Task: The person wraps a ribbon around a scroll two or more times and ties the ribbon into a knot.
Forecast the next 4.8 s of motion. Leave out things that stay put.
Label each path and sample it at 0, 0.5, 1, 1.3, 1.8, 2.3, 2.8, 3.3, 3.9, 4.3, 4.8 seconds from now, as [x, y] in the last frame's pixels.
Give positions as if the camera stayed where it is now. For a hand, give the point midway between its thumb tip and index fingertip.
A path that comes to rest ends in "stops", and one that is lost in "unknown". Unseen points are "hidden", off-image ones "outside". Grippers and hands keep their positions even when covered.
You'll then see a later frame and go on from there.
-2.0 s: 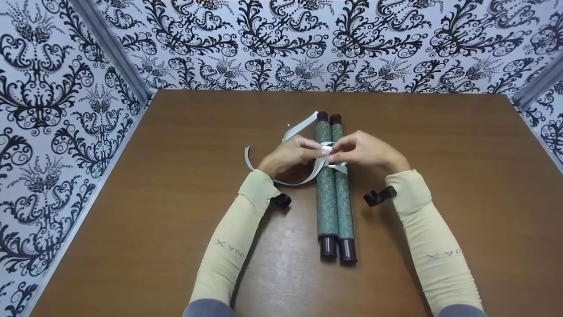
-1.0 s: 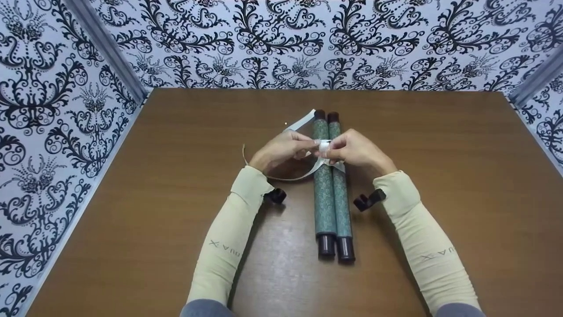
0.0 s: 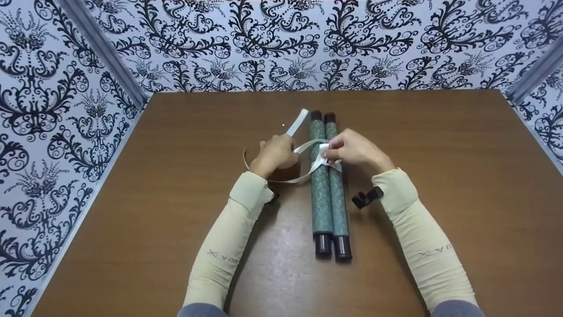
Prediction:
left hand: [297, 159] [299, 170] [313, 185] [320, 192] [348, 209] [367, 219] [324, 156] [332, 151] [323, 151] [320, 158] [324, 161]
right hand: [327, 161] [327, 160] [326, 160] [326, 160] [328, 160] [330, 161] [328, 160] [329, 160] [330, 163] [325, 174] [331, 170]

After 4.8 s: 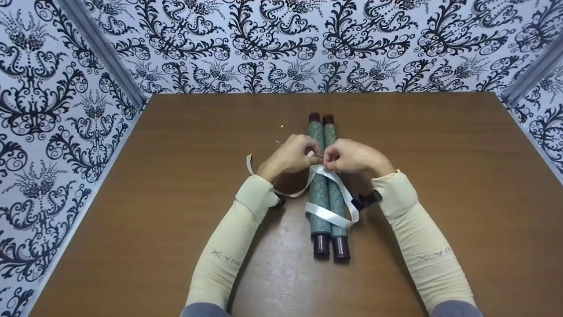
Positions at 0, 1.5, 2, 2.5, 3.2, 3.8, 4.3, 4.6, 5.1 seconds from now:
white satin ribbon: [318, 168] [329, 166] [331, 163] [330, 162] [329, 162] [326, 161] stops
left hand: [322, 162] [327, 166] [325, 160] [321, 156] [319, 157] [318, 155] [318, 159] [317, 158] [316, 152]
right hand: [329, 171] [333, 161] [330, 157] [331, 154] [329, 156] [329, 160] [330, 165] [331, 161] [339, 156]

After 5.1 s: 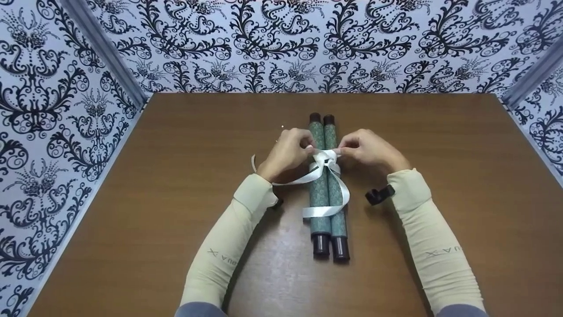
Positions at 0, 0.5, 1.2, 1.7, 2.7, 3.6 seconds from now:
left hand: [317, 152] [312, 151] [310, 151] [307, 152] [301, 160] [302, 160]
right hand: [340, 157] [347, 155] [362, 156] [368, 157] [374, 164] [375, 163]

